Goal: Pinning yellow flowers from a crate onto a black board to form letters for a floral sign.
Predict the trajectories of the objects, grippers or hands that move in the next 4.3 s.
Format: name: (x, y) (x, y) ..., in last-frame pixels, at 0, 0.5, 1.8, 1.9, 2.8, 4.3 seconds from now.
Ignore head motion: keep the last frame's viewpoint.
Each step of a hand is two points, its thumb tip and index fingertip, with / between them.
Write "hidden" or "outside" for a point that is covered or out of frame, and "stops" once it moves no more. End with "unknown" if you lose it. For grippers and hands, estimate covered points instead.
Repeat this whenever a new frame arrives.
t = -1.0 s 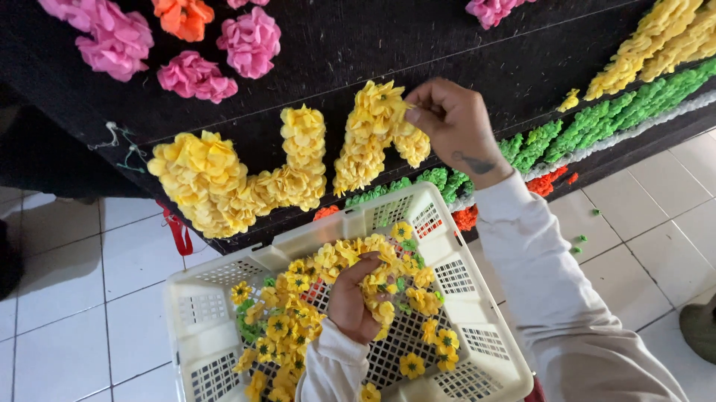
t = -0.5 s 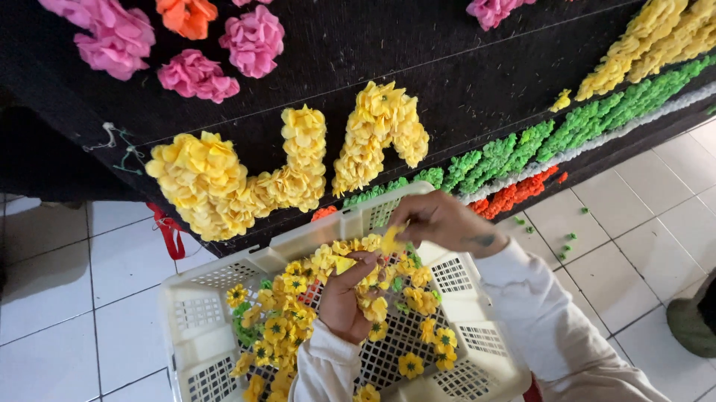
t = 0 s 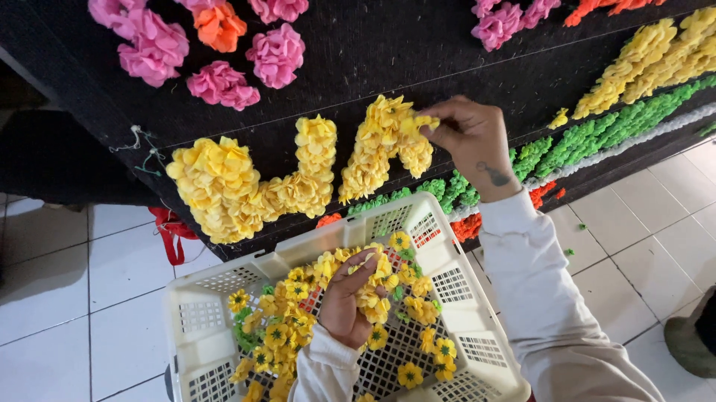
bunch of yellow flowers: (374, 285) (375, 288) (349, 281) (350, 281) (356, 297) (358, 289)
yellow fabric flower: (418, 124) (408, 102) hidden hidden hidden hidden
left hand: (375, 263)/(372, 252) (374, 260)/(375, 252) (339, 250)/(337, 249) (342, 250)/(339, 247) (360, 262)/(358, 251) (348, 253)/(361, 264)
right hand: (419, 124)/(419, 112) (414, 100)/(420, 109) (377, 259)/(375, 256) (370, 269)/(369, 256) (378, 269)/(369, 260) (393, 226)/(388, 215)

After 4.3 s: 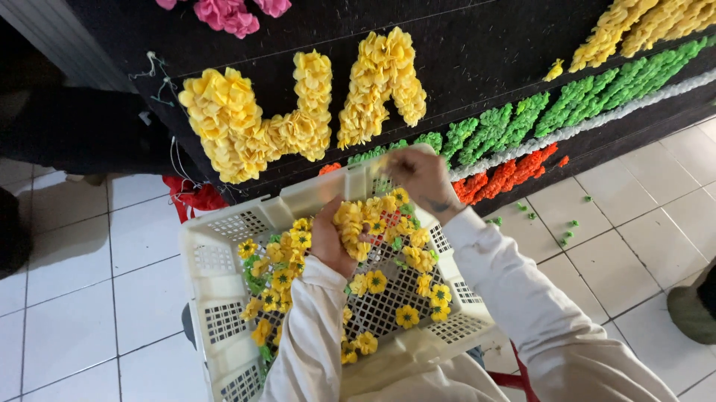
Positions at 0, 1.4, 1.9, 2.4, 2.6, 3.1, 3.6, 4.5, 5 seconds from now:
white plastic crate: (341, 285) (341, 285) (341, 285) (341, 285) (341, 285) (341, 285) (341, 285) (341, 285) (355, 280)
yellow fabric flower: hidden (381, 164) (397, 135) (391, 113) stops
yellow fabric flower: hidden hidden hidden hidden hidden (388, 137) (388, 106) (426, 121) (426, 121)
left hand: (344, 194)/(356, 206) (351, 194)/(352, 186) (346, 195)/(347, 197) (348, 193)/(350, 202) (350, 193)/(354, 205) (349, 196)/(354, 196) (346, 196)/(353, 194) (360, 222)/(357, 205) (247, 312)/(201, 298)
right hand: (386, 172)/(381, 162) (393, 173)/(385, 162) (405, 135)/(400, 122) (392, 117)/(404, 117) (367, 185)/(369, 176) (400, 140)/(399, 130) (397, 109)/(405, 104) (335, 248)/(347, 248) (399, 73)/(413, 83)

